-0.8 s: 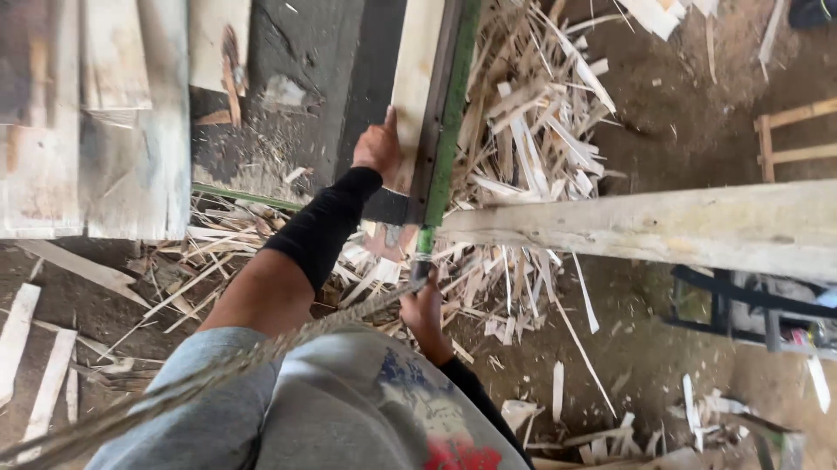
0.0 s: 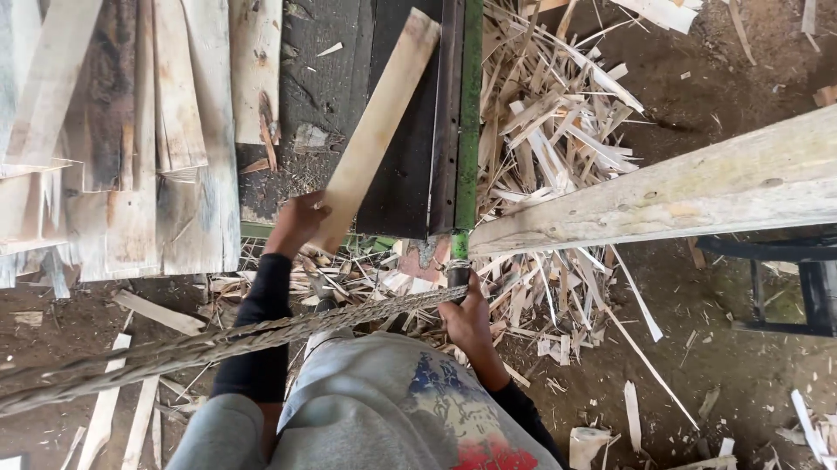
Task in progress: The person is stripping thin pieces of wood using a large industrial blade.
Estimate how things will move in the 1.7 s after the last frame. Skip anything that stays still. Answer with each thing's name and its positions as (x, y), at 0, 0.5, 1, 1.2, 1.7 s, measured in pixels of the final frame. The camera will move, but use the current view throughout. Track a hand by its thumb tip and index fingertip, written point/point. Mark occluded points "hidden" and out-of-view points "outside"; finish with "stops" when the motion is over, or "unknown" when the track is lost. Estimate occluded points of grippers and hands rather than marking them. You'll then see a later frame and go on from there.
pale thin wood strip: (375, 131) (358, 126) (288, 111) (237, 131) (237, 98)
green cutter blade with handle: (459, 124) (462, 111) (464, 92) (467, 109) (485, 136)
left hand: (327, 208)/(321, 191) (316, 241)/(290, 193) (306, 242)/(315, 228) (273, 232)/(274, 226) (280, 245)/(276, 232)
right hand: (442, 305)/(462, 271) (451, 299)/(461, 272) (459, 301)/(471, 270) (464, 298)/(472, 272) (460, 281)/(471, 258)

